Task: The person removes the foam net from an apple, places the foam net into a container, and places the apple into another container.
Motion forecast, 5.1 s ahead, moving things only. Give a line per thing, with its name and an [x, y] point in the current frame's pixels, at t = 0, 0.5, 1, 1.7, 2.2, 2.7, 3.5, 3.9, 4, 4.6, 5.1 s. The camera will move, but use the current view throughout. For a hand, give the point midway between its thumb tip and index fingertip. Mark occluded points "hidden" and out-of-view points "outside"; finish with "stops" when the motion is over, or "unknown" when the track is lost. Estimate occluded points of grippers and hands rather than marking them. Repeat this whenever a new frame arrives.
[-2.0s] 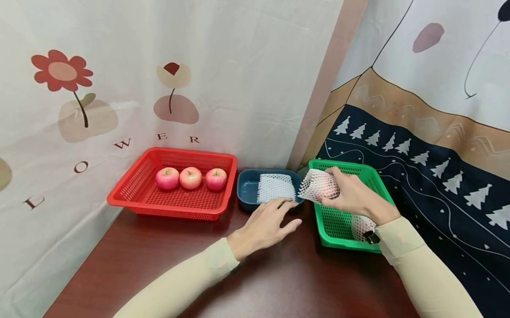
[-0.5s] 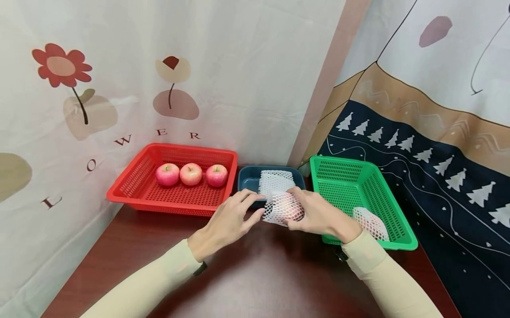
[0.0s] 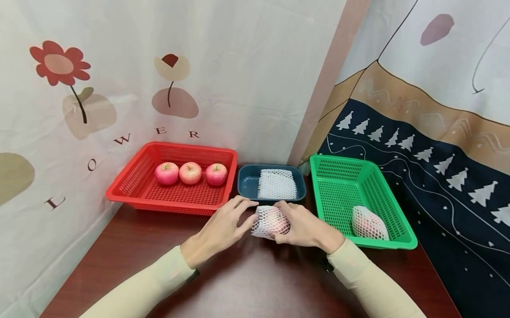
red-yellow apple: [275, 223] [272, 229] [271, 230] [274, 225] [274, 223] [270, 225] [262, 225] [259, 219] [258, 218] [253, 214] [252, 217]
left hand: [251, 213] [250, 216] [248, 217] [244, 218] [251, 224] [258, 227] [262, 230] [259, 224] [257, 222] [253, 217] [252, 220]
right hand: [267, 223] [261, 230] [258, 230] [261, 225] [261, 222] [260, 221] [259, 220] [262, 217] [263, 216] [269, 216] [268, 215]

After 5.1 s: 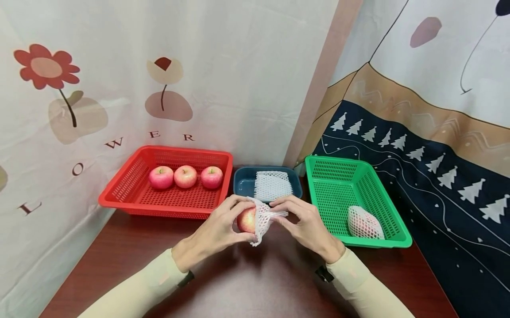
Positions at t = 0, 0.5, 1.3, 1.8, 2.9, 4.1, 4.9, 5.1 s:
red-yellow apple: [249, 220] [249, 220] [247, 222] [249, 224] [245, 211] [244, 212] [242, 208] [242, 208]
white foam net: [263, 219] [258, 220] [257, 222] [258, 224] [273, 217] [281, 176] [270, 180] [267, 183]
left hand: [249, 223] [244, 221] [244, 225] [246, 226] [242, 209] [246, 216] [244, 212] [243, 211]
right hand: [265, 218] [263, 215] [258, 217] [257, 217] [275, 212] [285, 173] [269, 170] [263, 181]

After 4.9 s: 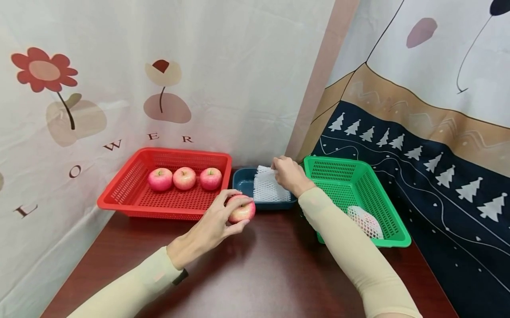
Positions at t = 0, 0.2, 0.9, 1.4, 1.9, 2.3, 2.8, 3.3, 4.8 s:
red-yellow apple: [241, 209] [241, 209] [238, 208] [232, 202] [226, 198] [215, 191] [202, 184] [186, 181] [160, 196]
left hand: [243, 213] [243, 212] [240, 210] [233, 203] [226, 196] [215, 189] [202, 182] [185, 177] [155, 194]
right hand: [267, 171] [262, 182] [261, 191] [262, 187] [264, 184] [267, 186] [274, 192] [286, 191] [317, 190]

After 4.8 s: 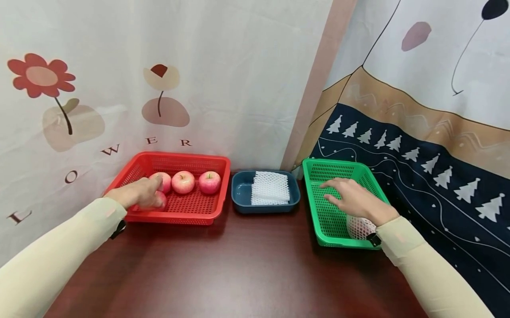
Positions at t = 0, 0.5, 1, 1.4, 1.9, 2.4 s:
left hand: [153, 198] [156, 190] [177, 180] [197, 185] [227, 196] [258, 209]
right hand: [316, 193] [320, 192] [328, 194] [336, 198] [341, 208] [343, 214]

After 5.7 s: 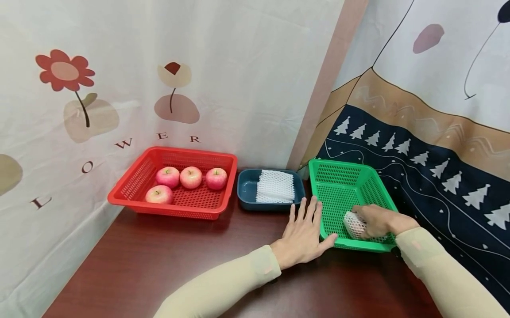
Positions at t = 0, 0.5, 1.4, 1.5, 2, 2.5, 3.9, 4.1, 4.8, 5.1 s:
apple in white foam net: [358, 225] [356, 224] [349, 217] [348, 215] [346, 210] [340, 204] [310, 206] [305, 208] [284, 221] [276, 227]
right hand: [351, 226] [349, 225] [341, 219] [339, 218] [336, 210] [333, 205] [301, 206] [295, 209] [276, 222] [269, 228]

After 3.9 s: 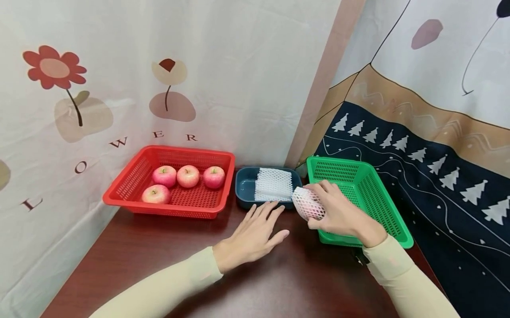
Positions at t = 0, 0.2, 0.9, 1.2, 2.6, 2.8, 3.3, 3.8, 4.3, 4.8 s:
apple in white foam net: [308, 204] [303, 206] [282, 219] [275, 226] [269, 231] [268, 230] [269, 227] stops
left hand: [279, 220] [273, 220] [256, 219] [248, 221] [243, 224] [242, 227] [247, 227] [251, 228] [251, 227] [251, 223]
right hand: [300, 204] [294, 207] [275, 220] [268, 226] [261, 230] stops

